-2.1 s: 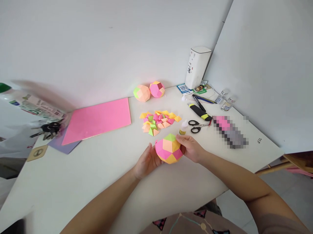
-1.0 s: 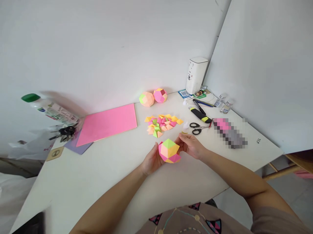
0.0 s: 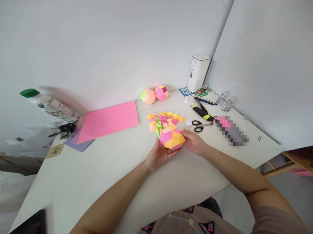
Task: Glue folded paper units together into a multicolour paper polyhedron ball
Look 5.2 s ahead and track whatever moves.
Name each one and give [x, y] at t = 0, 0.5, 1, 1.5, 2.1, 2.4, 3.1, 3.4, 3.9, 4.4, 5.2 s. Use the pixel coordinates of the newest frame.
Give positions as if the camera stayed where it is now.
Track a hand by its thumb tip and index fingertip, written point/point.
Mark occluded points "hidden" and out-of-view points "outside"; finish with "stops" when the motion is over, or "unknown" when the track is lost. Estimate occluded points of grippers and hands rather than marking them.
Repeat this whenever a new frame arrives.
partly assembled paper polyhedron: [172, 138] [173, 136] [171, 137] [174, 139] [177, 144] [173, 150] [180, 158] [177, 155] [175, 154] [172, 159] [172, 158]
translucent glue bottle: [188, 124] [188, 124] [188, 124] [188, 124] [188, 124] [188, 124] [188, 124] [188, 124] [188, 125] [185, 131] [174, 139]
left hand: [160, 136]/[174, 135] [160, 136]/[176, 138] [162, 136]/[178, 138] [160, 136]/[178, 139] [161, 137]/[176, 139] [167, 146]/[172, 144] [174, 160]/[172, 159] [169, 150]/[170, 152] [170, 150]/[169, 151] [169, 152]/[171, 151] [168, 153]/[170, 154]
right hand: [181, 131]/[178, 135] [182, 129]/[173, 131] [181, 134]/[181, 139] [182, 130]/[178, 133] [181, 134]/[181, 141] [182, 152]/[183, 154] [200, 129]/[196, 137] [191, 131]/[190, 120] [185, 132]/[187, 122] [191, 133]/[188, 128] [181, 149]/[180, 137]

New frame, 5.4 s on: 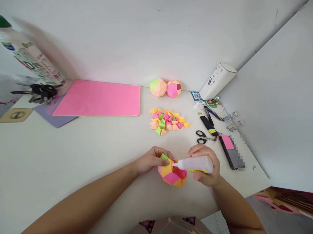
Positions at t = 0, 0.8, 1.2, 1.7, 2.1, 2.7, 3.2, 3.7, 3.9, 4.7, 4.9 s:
partly assembled paper polyhedron: [172, 172] [172, 172] [172, 172] [172, 173] [172, 172] [172, 173] [173, 172] [174, 178] [173, 179] [171, 182] [171, 182]
translucent glue bottle: [196, 164] [195, 164] [198, 160] [196, 160] [196, 160] [198, 160] [201, 161] [204, 140] [203, 154] [198, 176] [199, 176]
left hand: [170, 165]/[170, 165] [170, 165]/[167, 166] [169, 164]/[166, 165] [169, 163]/[165, 164] [169, 164]/[166, 164] [169, 164]/[165, 164] [169, 163]/[164, 164] [167, 171]/[163, 171] [165, 171]/[162, 170] [167, 172]/[164, 171] [167, 171]/[165, 171]
right hand: [194, 178]/[193, 157] [194, 183]/[193, 157] [199, 174]/[196, 153] [195, 173]/[194, 152] [195, 173]/[194, 153] [193, 175]/[193, 153] [196, 179]/[194, 157] [212, 135]/[200, 136] [206, 155]/[198, 147] [196, 197]/[194, 168] [197, 199]/[193, 168]

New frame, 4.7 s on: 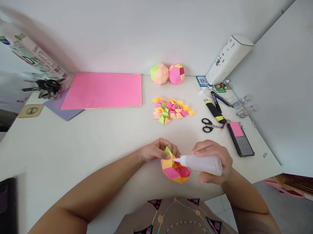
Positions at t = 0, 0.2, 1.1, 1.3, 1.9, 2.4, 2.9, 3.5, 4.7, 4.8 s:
translucent glue bottle: [202, 164] [202, 165] [202, 168] [202, 168] [201, 162] [202, 157] [202, 132] [198, 128] [198, 124] [198, 123]
right hand: [200, 184]/[197, 156] [200, 186]/[197, 156] [202, 193]/[197, 160] [201, 193]/[197, 161] [201, 184]/[197, 154] [206, 175]/[198, 152] [212, 122]/[201, 128] [207, 122]/[200, 124] [188, 125]/[199, 120] [190, 124]/[202, 117]

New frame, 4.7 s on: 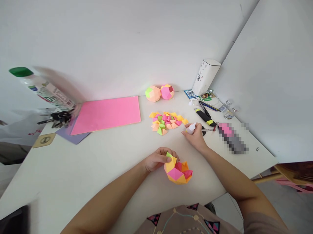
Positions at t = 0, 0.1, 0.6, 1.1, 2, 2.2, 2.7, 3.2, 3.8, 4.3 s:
partly assembled paper polyhedron: [178, 170] [177, 170] [178, 171] [178, 170] [178, 166] [178, 166] [178, 165] [179, 163] stops
peach folded paper unit: hidden hidden hidden [172, 136] [179, 147] [178, 149] [178, 151] [178, 152] [177, 154] [178, 156]
left hand: [171, 160]/[169, 160] [172, 161]/[170, 161] [172, 161]/[169, 162] [171, 159]/[169, 160] [170, 155]/[170, 155] [170, 155]/[170, 155] [170, 154]/[170, 153] [171, 153]/[171, 152] [171, 154]/[168, 155] [173, 155]/[170, 157]
right hand: [182, 131]/[191, 126] [184, 130]/[193, 123] [174, 132]/[172, 124] [174, 134]/[172, 133] [180, 147]/[180, 143] [180, 147]/[178, 145] [179, 149]/[178, 147] [178, 150]/[177, 148] stops

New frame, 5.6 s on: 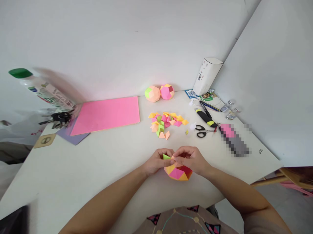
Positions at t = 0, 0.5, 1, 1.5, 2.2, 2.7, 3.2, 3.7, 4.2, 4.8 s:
partly assembled paper polyhedron: [178, 168] [179, 173] [179, 169] [179, 170] [180, 148] [176, 143] [173, 141] [170, 143] [165, 138] [164, 137]
translucent glue bottle: [191, 128] [191, 128] [191, 128] [191, 128] [191, 128] [191, 128] [191, 128] [191, 128] [191, 128] [190, 140]
peach folded paper unit: [175, 159] [177, 166] [176, 161] [176, 161] [172, 137] [173, 144] [174, 149] [171, 153] [167, 146] [166, 145]
left hand: [174, 162]/[172, 161] [175, 166]/[169, 166] [174, 160]/[169, 161] [175, 160]/[171, 162] [162, 142]/[177, 142] [165, 142]/[167, 141] [174, 152]/[178, 150] [172, 148]/[176, 145] [165, 142]/[164, 147] [165, 141]/[165, 146]
right hand: [174, 158]/[174, 158] [197, 132]/[202, 125] [191, 140]/[191, 145] [175, 163]/[179, 164] [187, 146]/[184, 150] [180, 149]/[181, 149] [177, 148]/[176, 150] [173, 154]/[172, 155] [193, 134]/[198, 125] [184, 144]/[189, 133]

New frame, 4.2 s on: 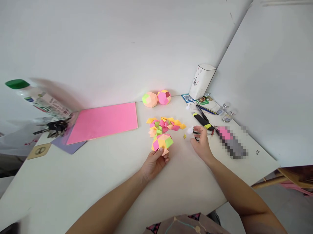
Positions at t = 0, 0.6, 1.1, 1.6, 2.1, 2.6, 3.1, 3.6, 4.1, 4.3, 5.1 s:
translucent glue bottle: [189, 132] [187, 144] [185, 156] [183, 159] [183, 159] [183, 161] stops
right hand: [191, 138]/[195, 128] [182, 149]/[186, 137] [180, 163]/[182, 152] [179, 163]/[181, 154] [177, 166]/[182, 156] [176, 168]/[182, 158] [176, 169]/[182, 158] [176, 169]/[181, 159] [176, 170]/[180, 161] stops

